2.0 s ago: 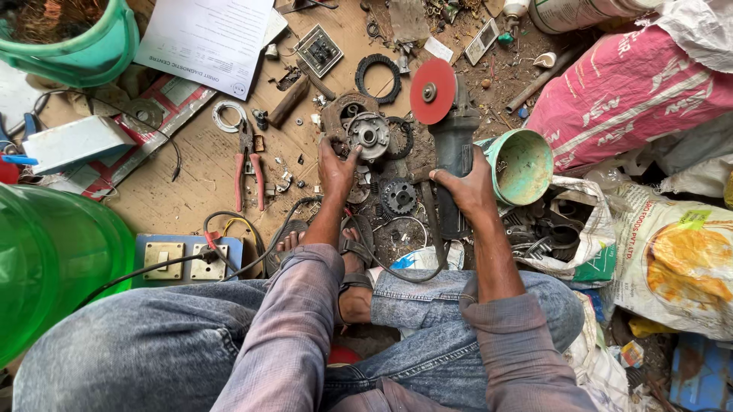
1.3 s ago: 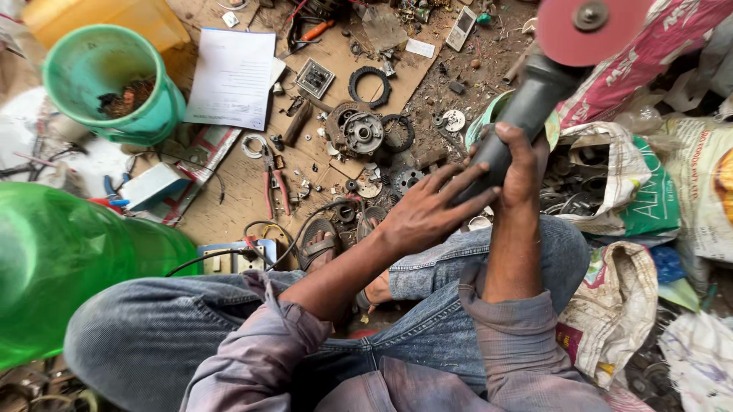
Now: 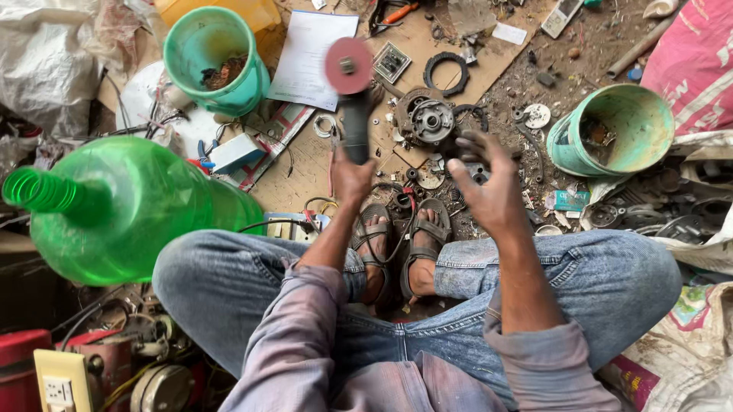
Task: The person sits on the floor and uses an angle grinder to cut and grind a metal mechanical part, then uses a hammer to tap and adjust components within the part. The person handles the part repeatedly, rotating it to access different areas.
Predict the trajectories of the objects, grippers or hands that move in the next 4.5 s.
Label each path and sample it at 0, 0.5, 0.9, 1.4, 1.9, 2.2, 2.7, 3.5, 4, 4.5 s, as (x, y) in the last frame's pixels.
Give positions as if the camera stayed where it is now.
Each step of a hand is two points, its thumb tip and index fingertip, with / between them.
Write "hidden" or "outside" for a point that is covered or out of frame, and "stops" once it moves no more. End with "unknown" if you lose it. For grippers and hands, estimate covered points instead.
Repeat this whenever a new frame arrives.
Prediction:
angle grinder with red disc: (354, 105) (299, 121) (299, 123) (310, 125) stops
flat silver metal ring: (325, 126) (325, 126) (325, 126) (325, 126) (325, 126) (337, 119) (335, 124) (342, 125) (348, 80) (546, 100)
left hand: (374, 163)/(347, 139) (323, 163)/(301, 159) (324, 161)/(297, 153) (323, 152)/(286, 144) (342, 134)/(337, 113) (340, 127)/(337, 124) (342, 134)/(337, 123) (342, 130)/(339, 126) (352, 91)/(351, 85) (511, 106)/(513, 94)
right hand: (453, 164)/(467, 133) (471, 134)/(489, 102) (460, 139)/(478, 109) (452, 145)/(467, 115) (450, 145)/(462, 116) (447, 147)/(459, 119) (446, 151)/(458, 126) (451, 156)/(467, 132) (453, 154)/(468, 128) (522, 149)/(577, 82)

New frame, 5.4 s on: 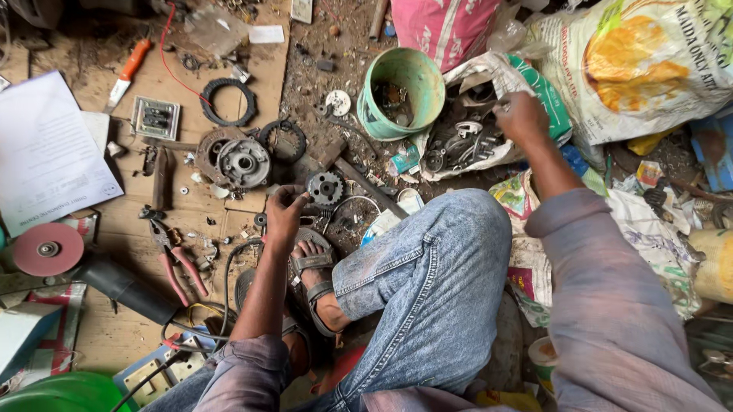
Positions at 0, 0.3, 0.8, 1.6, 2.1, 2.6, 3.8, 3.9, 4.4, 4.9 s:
flat silver metal ring: (432, 132) (451, 126) stops
round cast metal housing: (244, 162) (244, 162) (229, 178) (145, 205) outside (56, 404) (143, 356) (149, 359) (172, 362) (187, 357)
red-handled pliers: (173, 256) (173, 256) (173, 256) (173, 256) (153, 269) (109, 283) (219, 297) (224, 295) (205, 308) (223, 298)
left hand: (307, 193)/(305, 191) (312, 188)/(305, 186) (221, 193)/(197, 204) (124, 232)/(114, 235) outside outside/(14, 385) (79, 353)/(91, 352) (92, 354)/(100, 352) (108, 356)/(123, 354) (121, 352)/(144, 335)
right hand: (494, 110)/(501, 101) (510, 104)/(519, 98) (392, 189)/(384, 169) (297, 275)/(286, 261) (165, 287)/(154, 255) (165, 304)/(183, 294) (254, 317)/(258, 301) (262, 315)/(268, 297) (257, 316)/(268, 296) (266, 298)/(254, 266)

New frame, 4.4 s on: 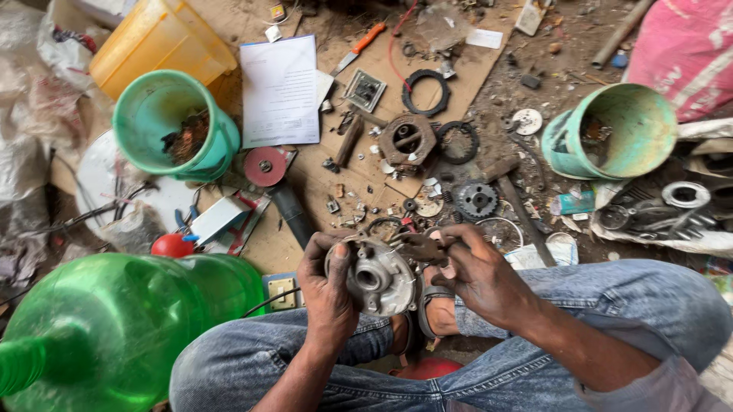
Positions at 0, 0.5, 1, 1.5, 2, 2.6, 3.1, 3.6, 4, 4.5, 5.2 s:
round cast metal housing: (373, 276) (380, 279) (380, 286) (382, 258) (353, 270) (368, 249) (376, 256) (363, 262) (368, 265) (352, 272) (360, 247)
red-handled pliers: (428, 251) (444, 250) (449, 254) (456, 240) (435, 269) (446, 253) (451, 249) (449, 250) (457, 242) (434, 265) (441, 247)
left hand: (342, 247)/(344, 251) (346, 249)/(358, 245) (357, 239)/(388, 269) (382, 307)/(372, 230) (317, 230)/(355, 235) (332, 226)/(352, 212) (333, 223)/(355, 200) (318, 286)/(333, 220) (322, 230)/(355, 206) (315, 226)/(345, 228) (370, 296)/(327, 214)
right hand: (435, 279)/(450, 268) (451, 269)/(457, 238) (464, 264)/(467, 239) (464, 251)/(469, 232) (462, 270)/(457, 251) (464, 268)/(462, 244) (471, 256)/(474, 230) (464, 262)/(464, 235) (468, 249)/(475, 230) (451, 269)/(459, 244) (446, 263)/(449, 250)

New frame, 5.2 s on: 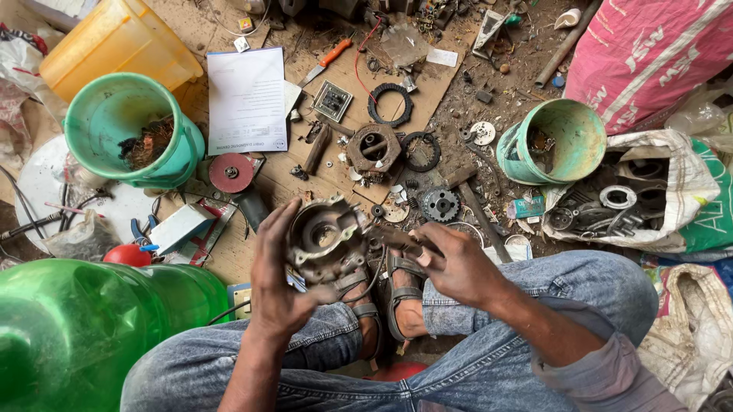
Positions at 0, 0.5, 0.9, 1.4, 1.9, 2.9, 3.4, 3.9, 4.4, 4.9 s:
round cast metal housing: (326, 239) (339, 275) (350, 238) (319, 231) (334, 272) (330, 230) (327, 264) (339, 260) (368, 274) (366, 274)
red-handled pliers: (405, 243) (410, 241) (425, 221) (410, 234) (409, 242) (407, 232) (404, 235) (434, 217) (416, 223) (414, 215)
left hand: (337, 286)/(293, 209) (298, 235)/(333, 246) (369, 292)/(320, 205) (299, 267)/(279, 201) (306, 235)/(332, 236) (333, 255)/(310, 214) (303, 236)/(327, 242) (326, 241)/(325, 224) (361, 262)/(357, 236) (361, 262)/(356, 236)
right hand: (410, 257)/(413, 245) (434, 251)/(431, 226) (434, 238)/(435, 220) (425, 250)/(421, 224) (430, 254)/(429, 228) (417, 252)/(420, 232) (427, 248)/(436, 217) (420, 252)/(414, 231) (413, 257)/(403, 238) (411, 255)/(408, 240)

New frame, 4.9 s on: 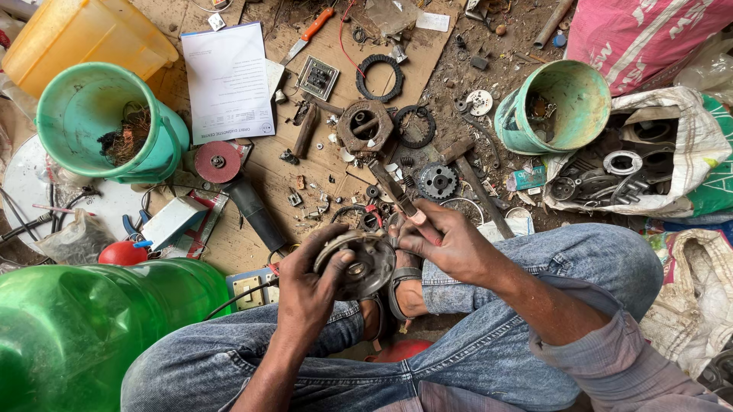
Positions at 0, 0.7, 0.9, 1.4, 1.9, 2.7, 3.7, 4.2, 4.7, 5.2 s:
round cast metal housing: (356, 265) (301, 252) (311, 255) (314, 251) (312, 238) (312, 260) (326, 245) (315, 234) (314, 228) (319, 234)
red-handled pliers: (403, 201) (385, 225) (386, 224) (389, 223) (397, 224) (385, 247) (402, 217) (407, 214) (395, 228) (401, 225)
left hand: (349, 253)/(343, 227) (254, 237)/(285, 225) (265, 238)/(297, 227) (272, 232)/(310, 216) (257, 236)/(294, 226) (276, 228)/(307, 222) (335, 287)/(283, 203) (289, 259)/(291, 202) (258, 227)/(299, 235) (340, 272)/(310, 213)
right hand: (401, 243)/(398, 228) (401, 251)/(404, 239) (403, 250)/(408, 240) (415, 242)/(415, 225) (415, 246)/(417, 228) (410, 257)/(414, 244) (415, 240)/(418, 227) (419, 237)/(424, 228) (419, 245)/(415, 236) (423, 249)/(419, 234)

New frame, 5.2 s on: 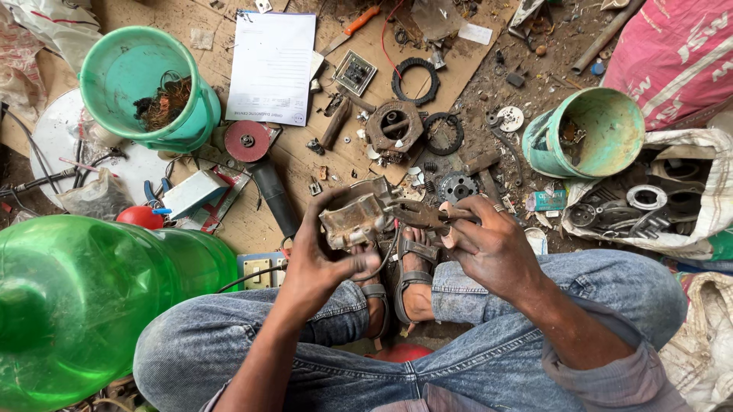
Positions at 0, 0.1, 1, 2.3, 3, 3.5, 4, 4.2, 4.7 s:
round cast metal housing: (356, 213) (356, 214) (374, 253) (386, 261) stops
red-handled pliers: (433, 217) (433, 216) (454, 208) (432, 214) (421, 218) (425, 225) (420, 222) (420, 221) (414, 227)
left hand: (374, 253)/(349, 191) (364, 241)/(345, 199) (374, 239)/(365, 214) (388, 240)/(373, 228) (387, 249)/(373, 232) (388, 248)/(374, 228) (388, 246)/(373, 228) (388, 247)/(372, 229) (389, 247)/(371, 233)
right hand: (451, 244)/(451, 228) (451, 245)/(453, 231) (441, 244)/(430, 229) (426, 247)/(418, 231) (424, 253)/(415, 235) (427, 255)/(422, 238) (428, 255)/(422, 227) (430, 256)/(421, 227) (424, 246)/(420, 228)

